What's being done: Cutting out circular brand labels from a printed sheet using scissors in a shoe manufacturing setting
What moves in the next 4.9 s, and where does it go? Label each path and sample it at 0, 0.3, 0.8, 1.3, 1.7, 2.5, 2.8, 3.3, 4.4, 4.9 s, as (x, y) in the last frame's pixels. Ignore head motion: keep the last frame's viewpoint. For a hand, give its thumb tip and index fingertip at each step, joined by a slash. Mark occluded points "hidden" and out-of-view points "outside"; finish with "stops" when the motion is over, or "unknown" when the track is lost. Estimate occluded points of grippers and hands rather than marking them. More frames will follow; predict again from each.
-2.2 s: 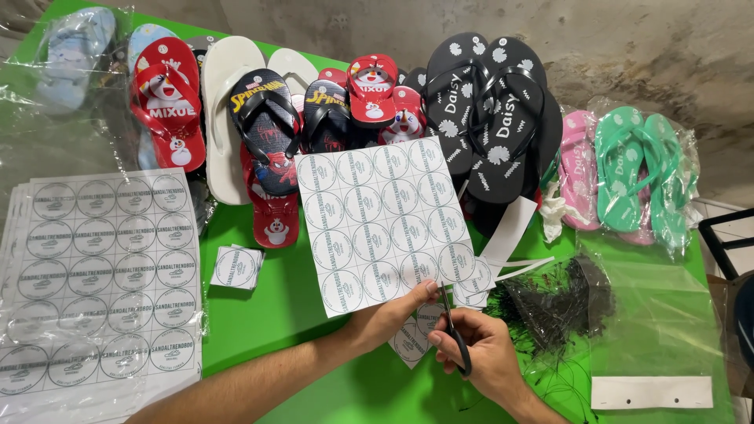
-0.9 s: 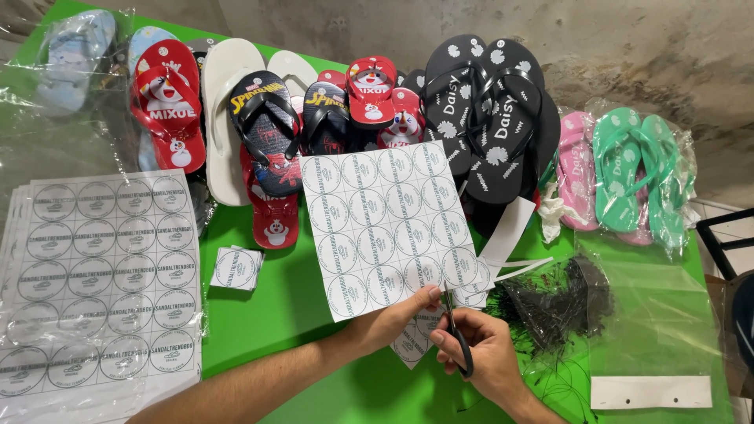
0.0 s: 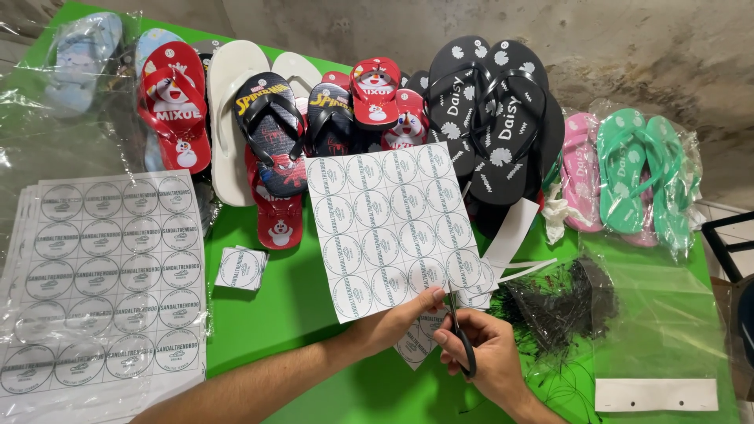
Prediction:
left hand: (438, 289)/(440, 316) (438, 289)/(440, 315) (439, 291)/(440, 316) (439, 290)/(442, 315) (439, 290)/(443, 316) (442, 294)/(444, 331) (443, 297)/(448, 330) (442, 297)/(446, 331) (445, 301)/(449, 333) (437, 294)/(440, 317)

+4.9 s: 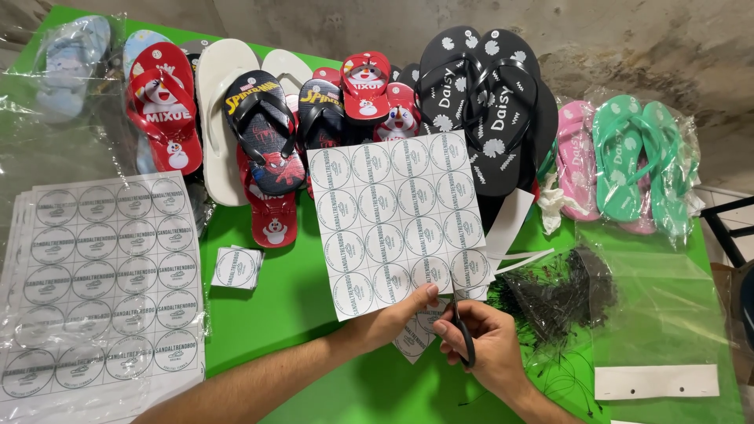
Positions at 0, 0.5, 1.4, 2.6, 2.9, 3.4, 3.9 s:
left hand: (431, 286)/(435, 309) (435, 288)/(443, 316) (437, 289)/(443, 317) (438, 292)/(447, 320) stops

